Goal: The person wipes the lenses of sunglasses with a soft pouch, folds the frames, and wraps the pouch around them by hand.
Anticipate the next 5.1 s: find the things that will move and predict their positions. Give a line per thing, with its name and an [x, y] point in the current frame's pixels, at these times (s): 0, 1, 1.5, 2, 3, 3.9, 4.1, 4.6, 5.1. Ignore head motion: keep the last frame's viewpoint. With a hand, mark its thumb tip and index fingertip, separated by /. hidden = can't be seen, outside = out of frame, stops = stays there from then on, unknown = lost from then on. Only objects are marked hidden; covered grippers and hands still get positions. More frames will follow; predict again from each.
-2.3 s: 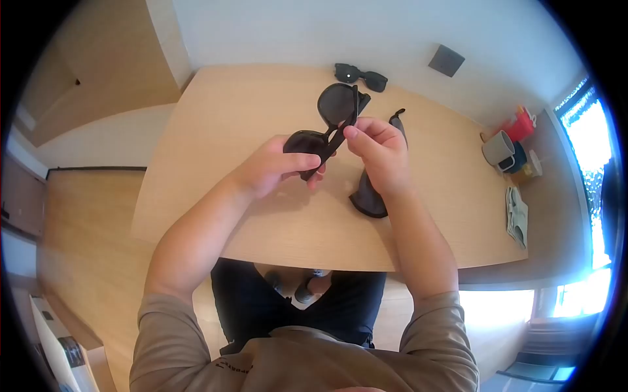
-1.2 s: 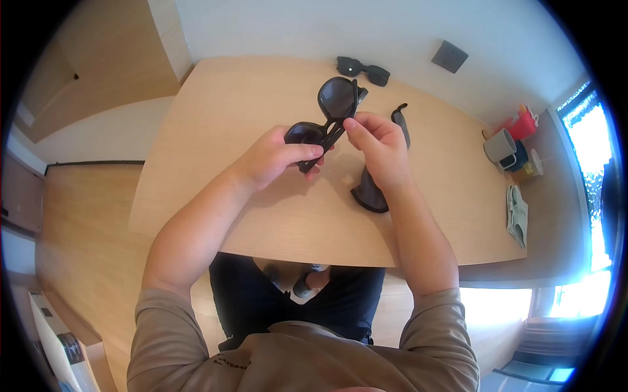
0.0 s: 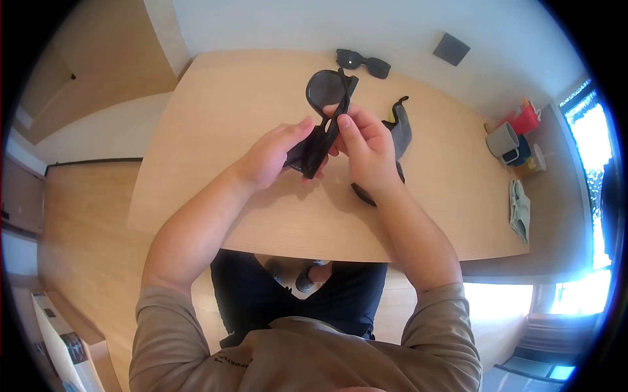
round black sunglasses: [324, 122] [326, 121] [323, 118] [321, 119] [315, 116] [284, 85] [284, 85] [285, 57] [282, 51]
left hand: [306, 112]/[332, 151] [315, 149]/[332, 153] [306, 144]/[326, 143] [312, 149]/[323, 149] [316, 142]/[308, 151] [273, 102]/[269, 72] [275, 101]/[273, 77] [272, 67]/[278, 53] [270, 58]/[273, 46]
right hand: [339, 118]/[328, 116] [349, 119]/[338, 123] [335, 133]/[334, 133] [329, 132]/[326, 135] [333, 119]/[330, 122] [363, 103]/[355, 106] [363, 103]/[355, 106] [351, 106]/[347, 112] [354, 106]/[351, 110]

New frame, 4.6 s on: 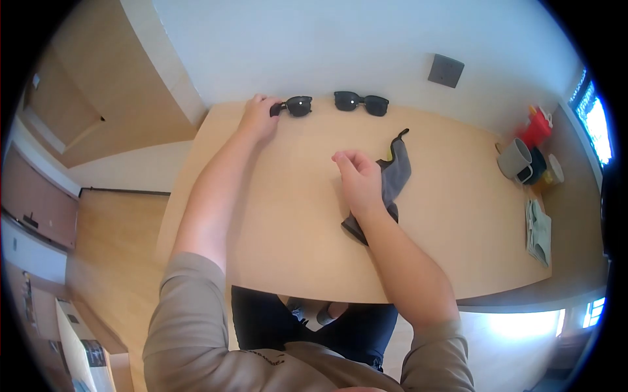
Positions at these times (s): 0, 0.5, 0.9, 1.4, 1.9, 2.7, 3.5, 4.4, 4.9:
square black sunglasses: [361, 102] [361, 102] [361, 102] [356, 105] [310, 154] [290, 172] [285, 168] [285, 138] [238, 138]
grey and yellow cloth pouch: [390, 182] [390, 182] [390, 182] [390, 182] [390, 182] [390, 182] [390, 182] [390, 182] [376, 206]
left hand: [275, 117]/[279, 102] [274, 106]/[276, 95] [334, 111]/[334, 98] [353, 115]/[348, 101] [309, 158]/[309, 159] [286, 175]/[294, 178] [278, 163]/[285, 178] [230, 186]/[276, 151] [243, 188]/[245, 129]
right hand: [337, 154]/[335, 159] [341, 153]/[339, 157] [344, 152]/[342, 156] [347, 153]/[344, 158] [333, 156]/[334, 151] [316, 181]/[316, 174] [365, 145]/[352, 142] [372, 142]/[361, 133] [356, 175]/[377, 173]

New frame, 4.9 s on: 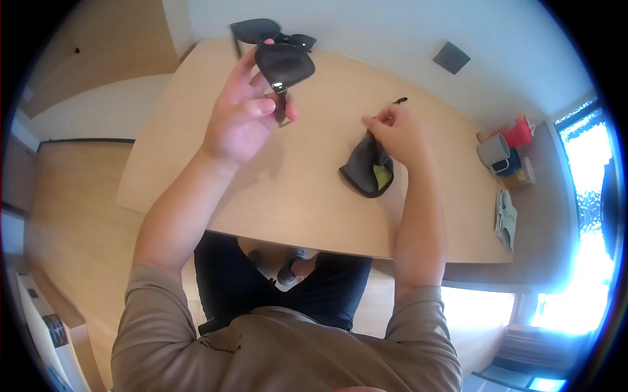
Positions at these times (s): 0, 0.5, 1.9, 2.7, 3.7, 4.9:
square black sunglasses: [272, 48] [262, 53] [294, 61] hidden [305, 69] [301, 60]
grey and yellow cloth pouch: [371, 160] [369, 158] [377, 123] [345, 134] [341, 143] [352, 139]
left hand: [268, 102]/[277, 43] [294, 117]/[264, 49] [301, 128]/[297, 62] unknown
right hand: [365, 123]/[382, 127] [375, 118]/[383, 120] [428, 95]/[431, 98] [336, 133]/[338, 107] [336, 121]/[341, 112] [360, 107]/[358, 99]

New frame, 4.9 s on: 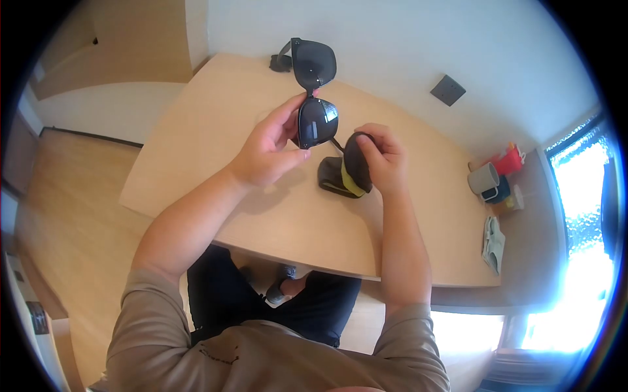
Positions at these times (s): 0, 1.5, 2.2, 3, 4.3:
square black sunglasses: [311, 93] [339, 133] [342, 138] [331, 124] [334, 125]
grey and yellow cloth pouch: [349, 167] [341, 172] [338, 173] [328, 171] [333, 176]
left hand: [308, 152]/[310, 92] [315, 182]/[333, 132] [314, 182]/[333, 138] [305, 176]/[331, 122] [310, 178]/[330, 127]
right hand: [359, 138]/[358, 131] [341, 148]/[342, 137] [323, 158]/[329, 140] [313, 167]/[327, 137] [317, 164]/[333, 129]

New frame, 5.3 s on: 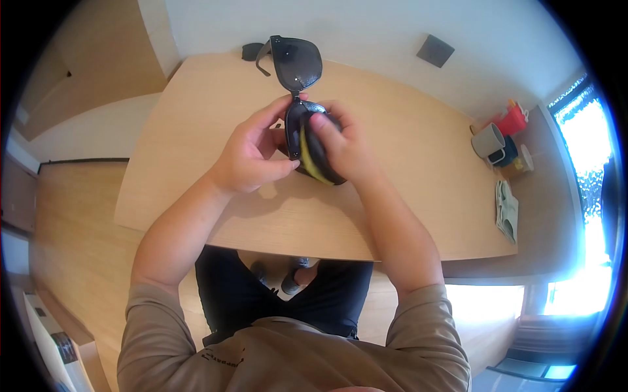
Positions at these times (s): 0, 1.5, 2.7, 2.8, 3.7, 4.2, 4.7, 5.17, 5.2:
square black sunglasses: [296, 96] [305, 105] [314, 116] [314, 116] [313, 114] [294, 96] [283, 91] [298, 104] [299, 106]
grey and yellow cloth pouch: [318, 150] [323, 151] [312, 160] [311, 162] [319, 156] [313, 164] [314, 161] stops
left hand: [291, 163]/[295, 93] [290, 172]/[304, 105] [292, 176]/[311, 113] [291, 177]/[310, 113] [294, 175]/[310, 114] [292, 163]/[293, 90] [288, 161]/[285, 86] [289, 176]/[299, 102] [288, 176]/[299, 103]
right hand: [306, 121]/[306, 111] [308, 117]/[321, 100] [288, 152]/[305, 106] [287, 158]/[306, 108] [296, 136]/[314, 106] [290, 142]/[305, 111] [292, 134]/[307, 109] [293, 135]/[317, 108] [294, 134]/[318, 109]

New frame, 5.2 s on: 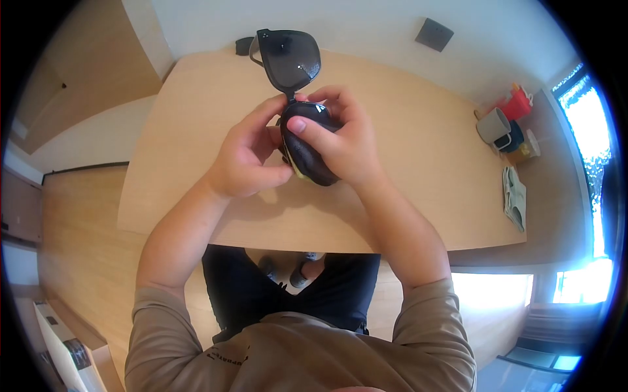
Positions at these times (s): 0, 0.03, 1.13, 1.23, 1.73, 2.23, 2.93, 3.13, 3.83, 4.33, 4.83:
square black sunglasses: [291, 96] [292, 97] [321, 121] [321, 121] [326, 139] [322, 131] [323, 136] [327, 141] [330, 143] [327, 138] [322, 125]
grey and yellow cloth pouch: [310, 149] [312, 149] [332, 144] [330, 144] [348, 135] [338, 141] [349, 145] [359, 139] [353, 138] [349, 137] [331, 157]
left hand: [286, 171]/[292, 93] [286, 171]/[292, 94] [296, 189]/[325, 137] [296, 187]/[325, 136] [297, 187]/[329, 151] [296, 191]/[323, 142] [292, 196]/[321, 139] [295, 199]/[325, 145] [295, 198]/[328, 150] [293, 195]/[322, 143] [295, 192]/[322, 137]
right hand: [287, 128]/[312, 99] [289, 127]/[313, 99] [315, 108]/[345, 82] [316, 108]/[343, 87] [344, 84]/[368, 112] [326, 102]/[354, 100] [341, 104]/[356, 96] [365, 88]/[361, 98] [358, 84]/[361, 101] [357, 81]/[353, 91] [312, 120]/[342, 88]

